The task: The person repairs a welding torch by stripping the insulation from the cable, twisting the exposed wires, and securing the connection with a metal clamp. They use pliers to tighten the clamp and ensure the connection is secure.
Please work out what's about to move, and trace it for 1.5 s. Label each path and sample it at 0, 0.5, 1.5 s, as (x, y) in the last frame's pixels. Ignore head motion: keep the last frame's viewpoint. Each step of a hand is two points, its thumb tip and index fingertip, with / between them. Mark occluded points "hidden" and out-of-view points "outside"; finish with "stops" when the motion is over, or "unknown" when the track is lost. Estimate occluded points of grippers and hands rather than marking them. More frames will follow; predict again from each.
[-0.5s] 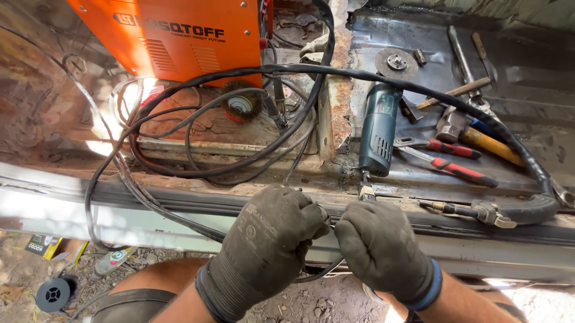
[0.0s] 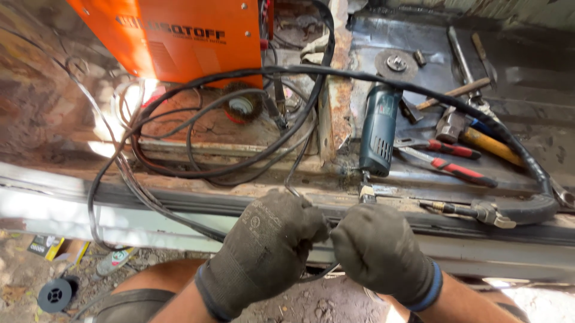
thin black cable: (330, 232) (334, 220) (323, 221)
left hand: (308, 238)/(311, 243) (309, 241)/(314, 232) (298, 246)/(310, 247)
right hand: (335, 231)/(349, 245) (340, 215)/(363, 237) (326, 229)/(350, 259)

